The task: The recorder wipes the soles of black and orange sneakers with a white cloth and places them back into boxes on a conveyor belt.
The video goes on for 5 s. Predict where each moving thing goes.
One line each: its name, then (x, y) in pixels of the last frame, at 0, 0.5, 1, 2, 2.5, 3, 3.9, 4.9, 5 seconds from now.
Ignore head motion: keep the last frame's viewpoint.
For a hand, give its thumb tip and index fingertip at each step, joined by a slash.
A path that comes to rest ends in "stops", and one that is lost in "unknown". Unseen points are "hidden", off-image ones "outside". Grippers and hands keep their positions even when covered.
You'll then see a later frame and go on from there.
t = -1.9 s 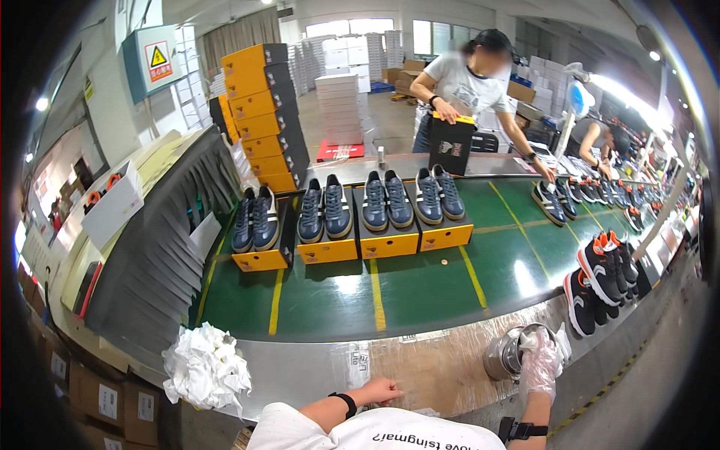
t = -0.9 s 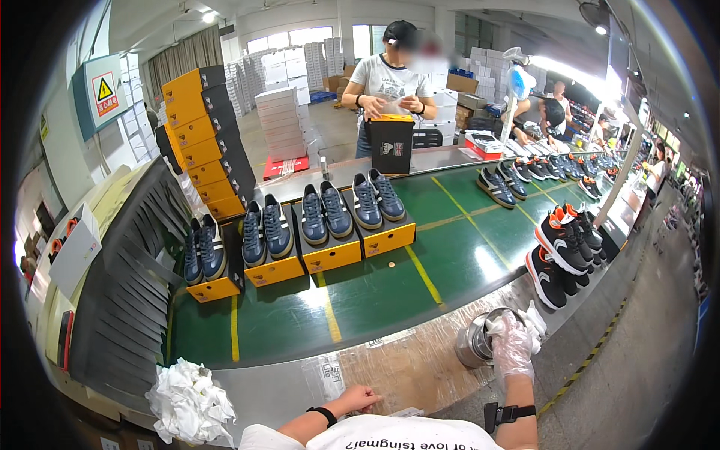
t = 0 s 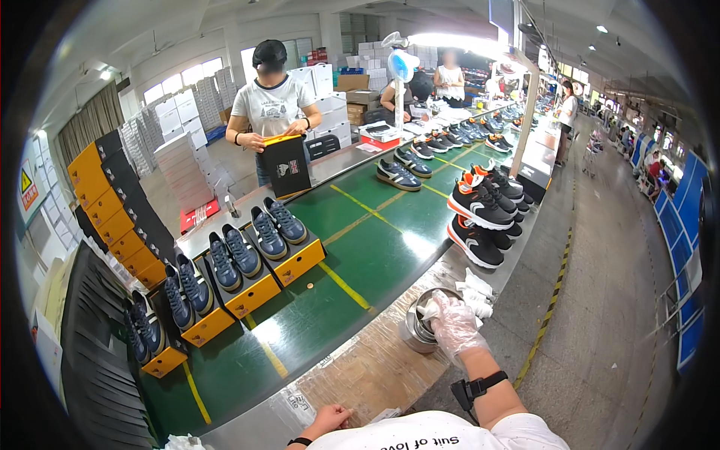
white cloth: (434, 309) (438, 305) (437, 303) (441, 298) (443, 295) (448, 290) (451, 287) (456, 280) (456, 280)
left hand: (353, 410)/(348, 418) (356, 408)/(350, 416) (357, 407)/(351, 415) (362, 404)/(354, 413) (365, 401)/(358, 410) (369, 399)/(361, 408) (373, 395)/(368, 405) (380, 388)/(375, 398) (381, 388)/(375, 397)
right hand: (436, 319)/(439, 296) (438, 316)/(441, 293) (440, 315)/(442, 290) (445, 309)/(447, 285) (447, 305)/(449, 284) (450, 298)/(451, 281) (455, 296)/(455, 276) (458, 288)/(460, 270) (459, 287)/(461, 269)

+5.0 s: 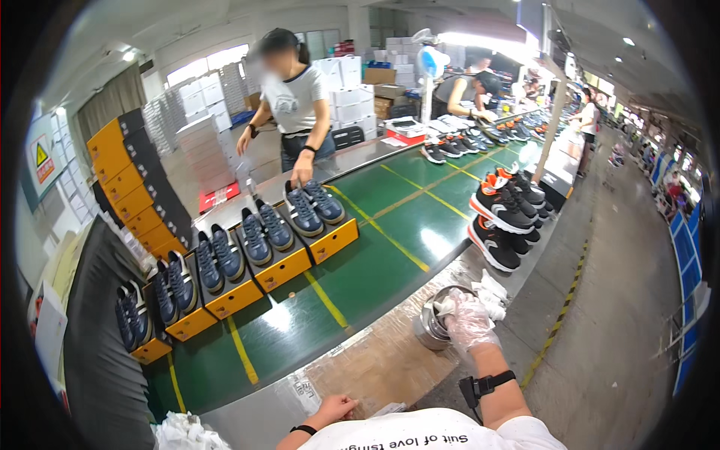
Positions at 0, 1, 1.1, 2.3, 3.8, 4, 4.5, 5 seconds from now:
white cloth: (448, 306) (454, 297) (455, 297) (453, 295) (456, 291) (461, 292) (456, 291) (455, 289)
left hand: (358, 401)/(352, 409) (368, 393)/(362, 401) (368, 393)/(362, 401) (367, 389)/(361, 398) (373, 382)/(368, 389) stops
right hand: (450, 315)/(456, 294) (453, 304)/(459, 288) (453, 304)/(458, 288) (452, 303)/(455, 284) (456, 296)/(461, 281) stops

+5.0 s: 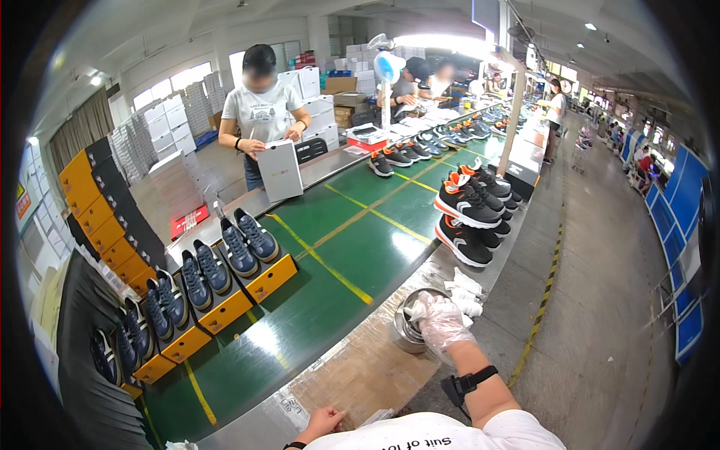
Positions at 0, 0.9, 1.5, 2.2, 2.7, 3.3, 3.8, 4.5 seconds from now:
white cloth: (420, 309) (429, 304) (430, 301) (428, 299) (432, 295) (431, 294) (434, 291) (454, 292)
left hand: (347, 413)/(341, 421) (352, 408)/(347, 417) (356, 405)/(351, 414) (356, 403)/(351, 413) (359, 400)/(355, 409) (358, 399)/(354, 408) (360, 398)/(356, 406) (363, 395)/(357, 405)
right hand: (423, 314)/(425, 298) (432, 315)/(432, 294) (431, 310)/(433, 291) (432, 307)/(433, 287) (435, 304)/(436, 284) (435, 302)/(436, 283) (436, 295)/(438, 281) (469, 246)/(467, 228)

